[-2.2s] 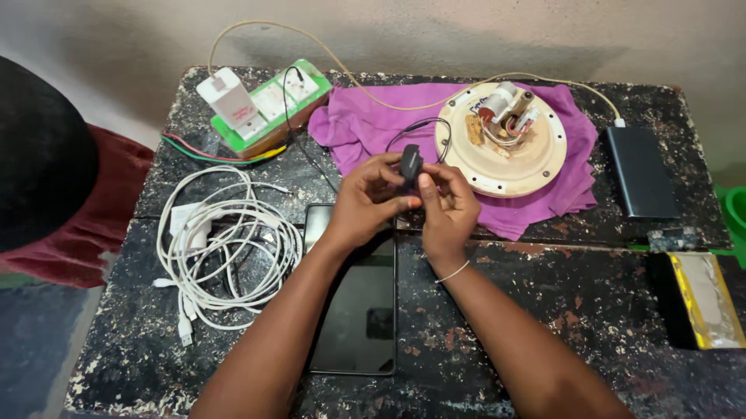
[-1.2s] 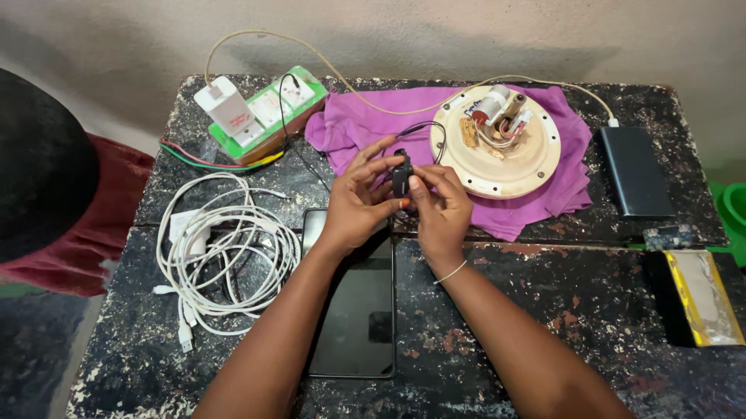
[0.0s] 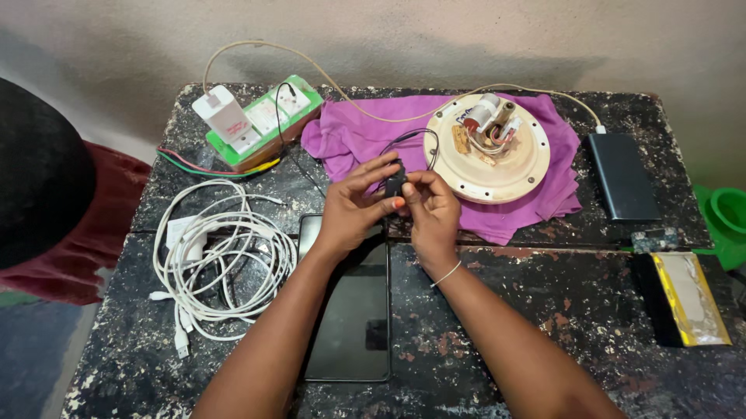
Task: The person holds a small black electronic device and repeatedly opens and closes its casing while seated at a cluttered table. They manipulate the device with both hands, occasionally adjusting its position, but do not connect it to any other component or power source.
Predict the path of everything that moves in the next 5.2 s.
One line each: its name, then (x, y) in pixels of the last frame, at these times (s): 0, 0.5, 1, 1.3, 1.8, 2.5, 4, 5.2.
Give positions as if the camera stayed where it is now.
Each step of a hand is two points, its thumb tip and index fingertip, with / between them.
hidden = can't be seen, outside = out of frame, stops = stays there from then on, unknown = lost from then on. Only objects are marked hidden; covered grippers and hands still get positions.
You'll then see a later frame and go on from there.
small black earbud case: (394, 180) (385, 176) (389, 180) (391, 179) (383, 174) (380, 171) (388, 172) (390, 173)
left hand: (399, 202)/(398, 168) (390, 192)/(386, 157) (395, 197)/(394, 164) unknown
right hand: (407, 185)/(408, 178) (395, 191)/(395, 178) (397, 192)/(400, 188) (398, 190)/(403, 186) (402, 190)/(406, 182) (398, 191)/(405, 175) (397, 189)/(402, 175) (389, 192)/(393, 180)

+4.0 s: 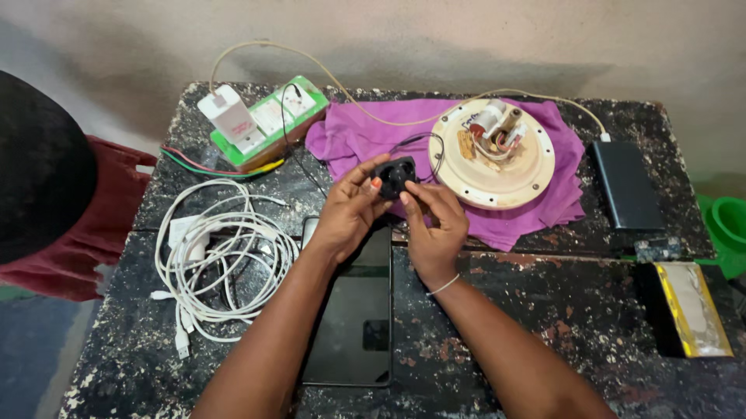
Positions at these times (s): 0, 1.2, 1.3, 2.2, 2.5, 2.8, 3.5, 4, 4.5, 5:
left hand: (380, 183)/(386, 157) (383, 182)/(390, 161) (383, 183)/(390, 160) (379, 180)/(386, 163) (374, 177)/(384, 155) (375, 178)/(384, 154) (393, 195)/(399, 166) (396, 200)/(402, 169) (384, 181)/(389, 152) (394, 194)/(403, 167)
right hand: (404, 196)/(410, 182) (396, 199)/(400, 187) (395, 199)/(400, 188) (416, 189)/(415, 177) (384, 208)/(387, 192) (393, 199)/(401, 185) (398, 197)/(407, 189) (402, 199)/(410, 194) stops

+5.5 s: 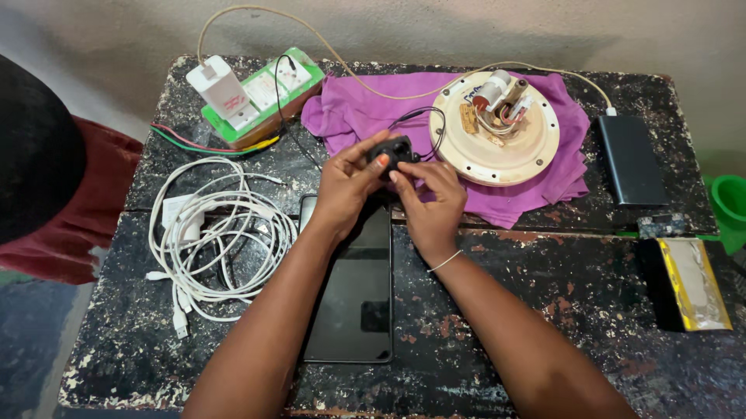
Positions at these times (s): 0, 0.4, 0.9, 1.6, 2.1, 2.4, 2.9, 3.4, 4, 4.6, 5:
small black earbud case: (390, 156) (392, 155) (390, 152) (389, 160) (383, 168) (375, 164) (355, 165) (353, 168) (331, 155) (379, 176) (388, 186)
left hand: (385, 159)/(387, 132) (377, 152)/(381, 131) (383, 153)/(379, 124) (379, 155)/(385, 131) (380, 158)/(383, 133) (394, 181)/(380, 128) (339, 162)/(373, 133) (332, 158)/(368, 129) (299, 148)/(338, 115) (355, 168)/(398, 138) (365, 181)/(403, 155)
right hand: (395, 175)/(402, 166) (396, 174)/(411, 150) (395, 176)/(414, 150) (537, 194)/(540, 188) (523, 209)/(519, 195) (521, 206)/(514, 192) (517, 204)/(510, 196) (519, 205)/(515, 203) (519, 203)/(515, 198) (408, 184)/(412, 179) (418, 181)/(421, 177)

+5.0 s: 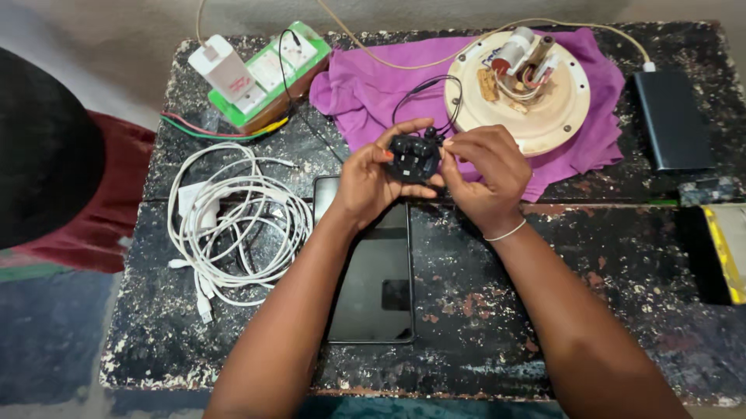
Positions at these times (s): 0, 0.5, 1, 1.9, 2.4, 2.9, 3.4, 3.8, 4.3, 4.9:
left hand: (389, 153)/(428, 123) (392, 151)/(428, 121) (391, 148)/(421, 120) (388, 136)/(417, 117) (388, 129)/(419, 116) (390, 129)/(420, 117) (397, 130)/(426, 119) stops
right hand: (447, 150)/(450, 145) (453, 149)/(445, 132) (452, 145)/(442, 134) (434, 156)/(433, 149) (432, 152)/(436, 142) (428, 153)/(435, 120) (427, 153)/(430, 124) (428, 153)/(429, 124) (431, 152)/(429, 127) (439, 161)/(429, 151)

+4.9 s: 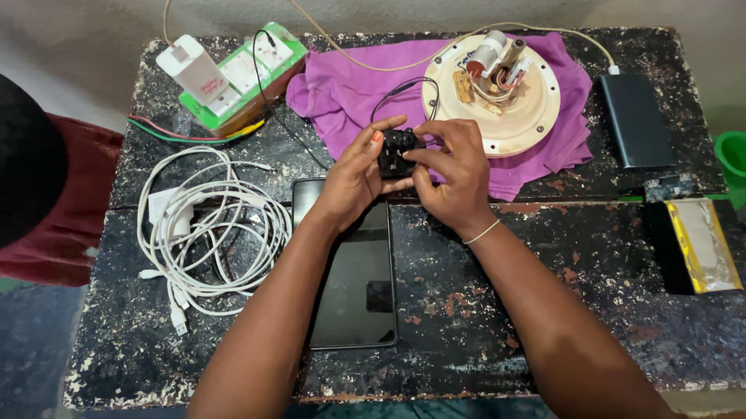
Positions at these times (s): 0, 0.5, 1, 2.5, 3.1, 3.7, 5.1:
small black earbud case: (397, 154) (397, 154) (398, 153) (399, 153) (412, 147) (418, 156) (534, 99)
bundle of white cables with charger: (213, 230) (213, 230) (213, 230) (213, 230) (213, 230) (226, 238) (249, 269)
left hand: (377, 135)/(402, 119) (377, 135)/(401, 119) (377, 134)/(402, 118) (377, 133)/(405, 120) (383, 136)/(390, 101) (241, 249)/(128, 192) (154, 262)/(152, 248)
right hand: (420, 165)/(410, 156) (417, 166)/(406, 152) (419, 169)/(407, 160) (419, 167)/(406, 153) (416, 154)/(420, 125) (423, 157)/(429, 138) (543, 104)/(557, 94)

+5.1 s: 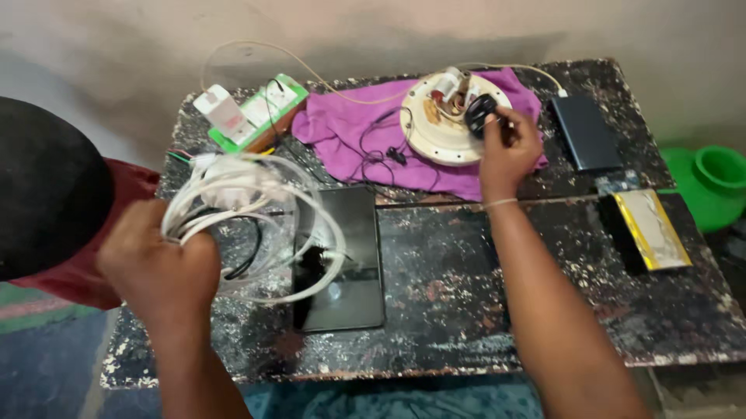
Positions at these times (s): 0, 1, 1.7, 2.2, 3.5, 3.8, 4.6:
small black earbud case: (481, 115) (577, 112) (584, 98) (497, 141) (377, 195) (348, 201) (420, 168)
bundle of white cables with charger: (251, 227) (511, 254) (511, 264) (510, 255) (512, 232) stops
black tablet: (338, 260) (338, 260) (338, 260) (338, 260) (327, 259) (301, 254) (294, 252)
left hand: (185, 225)/(184, 216) (464, 211)/(465, 197) (500, 326)/(507, 256) (511, 302)/(515, 242) (383, 197)/(385, 179) (356, 199)/(359, 184) (419, 157)/(420, 149)
right hand: (488, 118)/(498, 110) (590, 115)/(594, 109) (596, 98)/(596, 91) (506, 144)/(511, 123) (494, 184)/(496, 181) (500, 181)/(499, 181) (455, 203)/(460, 201)

